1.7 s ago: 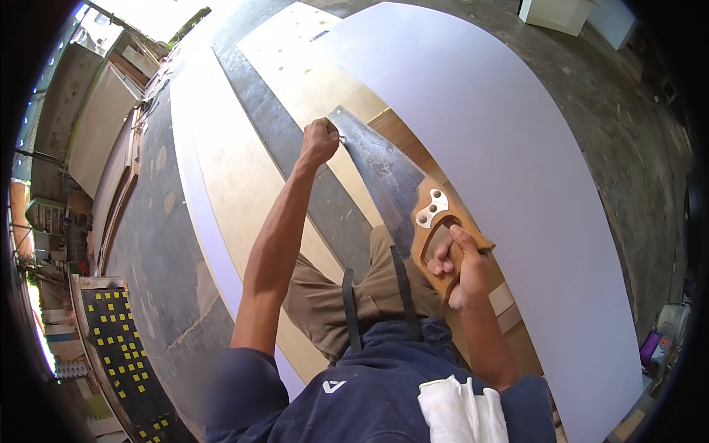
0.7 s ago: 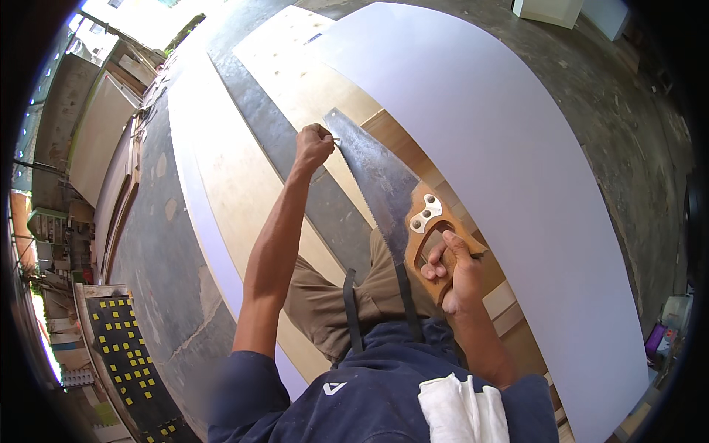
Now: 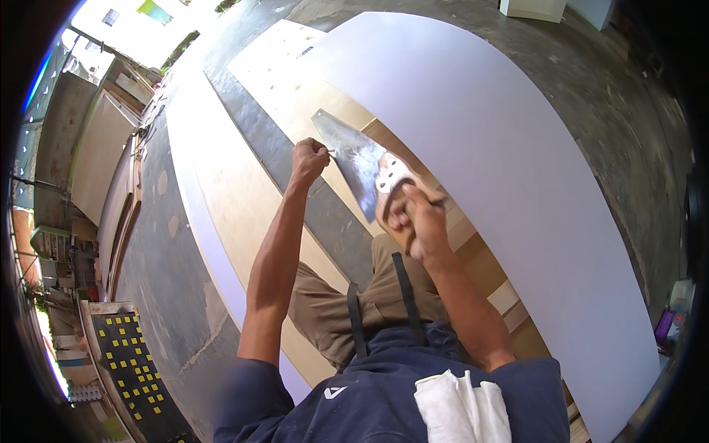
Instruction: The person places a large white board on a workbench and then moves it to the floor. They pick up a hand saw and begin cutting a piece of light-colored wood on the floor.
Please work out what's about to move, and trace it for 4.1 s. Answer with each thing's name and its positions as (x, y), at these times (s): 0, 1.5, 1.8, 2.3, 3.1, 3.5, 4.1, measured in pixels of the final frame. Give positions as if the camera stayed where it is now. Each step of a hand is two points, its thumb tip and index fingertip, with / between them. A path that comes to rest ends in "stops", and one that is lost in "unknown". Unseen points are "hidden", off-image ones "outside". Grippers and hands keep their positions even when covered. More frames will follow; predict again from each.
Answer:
hand saw with wooden handle: (371, 172) (366, 170) (372, 170) (427, 192) (507, 265) (502, 404) outside
left hand: (322, 150)/(324, 153) (320, 156)/(322, 158) (302, 175)/(300, 174) (337, 162)/(333, 151) (338, 152)/(338, 152) (339, 147)/(337, 144) (338, 138)/(336, 136)
right hand: (411, 190)/(407, 194) (401, 180)/(399, 189) (421, 187)/(420, 194) (485, 244)/(471, 242) (479, 361)/(469, 362) (441, 424)/(447, 426) outside

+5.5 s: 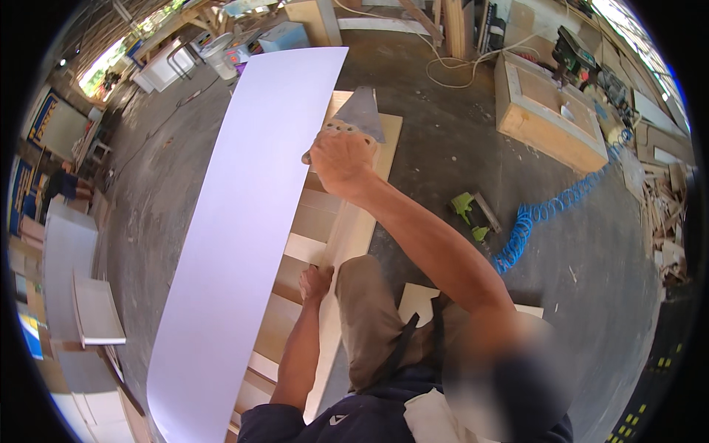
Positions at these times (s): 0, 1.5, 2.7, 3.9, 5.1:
hand saw with wooden handle: (357, 122) (347, 110) (344, 107) stops
right hand: (326, 161)/(327, 160) (315, 138)/(315, 142) (315, 130)/(318, 132) (316, 125)/(319, 128) (309, 131)/(316, 131)

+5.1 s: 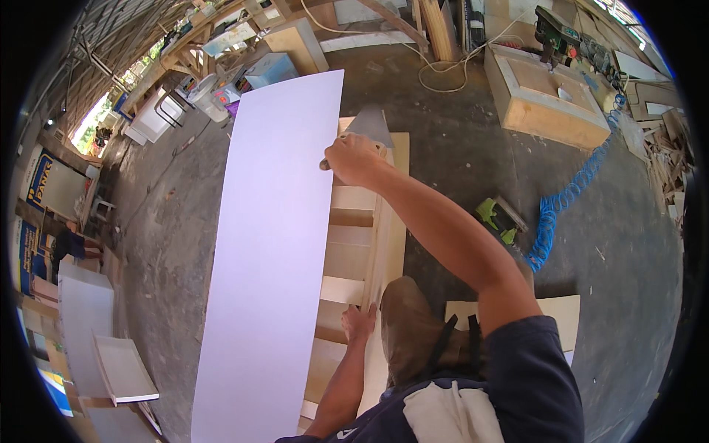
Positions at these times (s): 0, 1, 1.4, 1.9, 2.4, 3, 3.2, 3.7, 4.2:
right hand: (329, 168)/(337, 167) (337, 177)/(341, 179) (344, 175)/(347, 174) (339, 178)/(346, 175) (329, 160)/(336, 160) (337, 158)/(334, 159) (345, 156)/(337, 157) (341, 147)/(342, 146) (343, 147)/(345, 147)

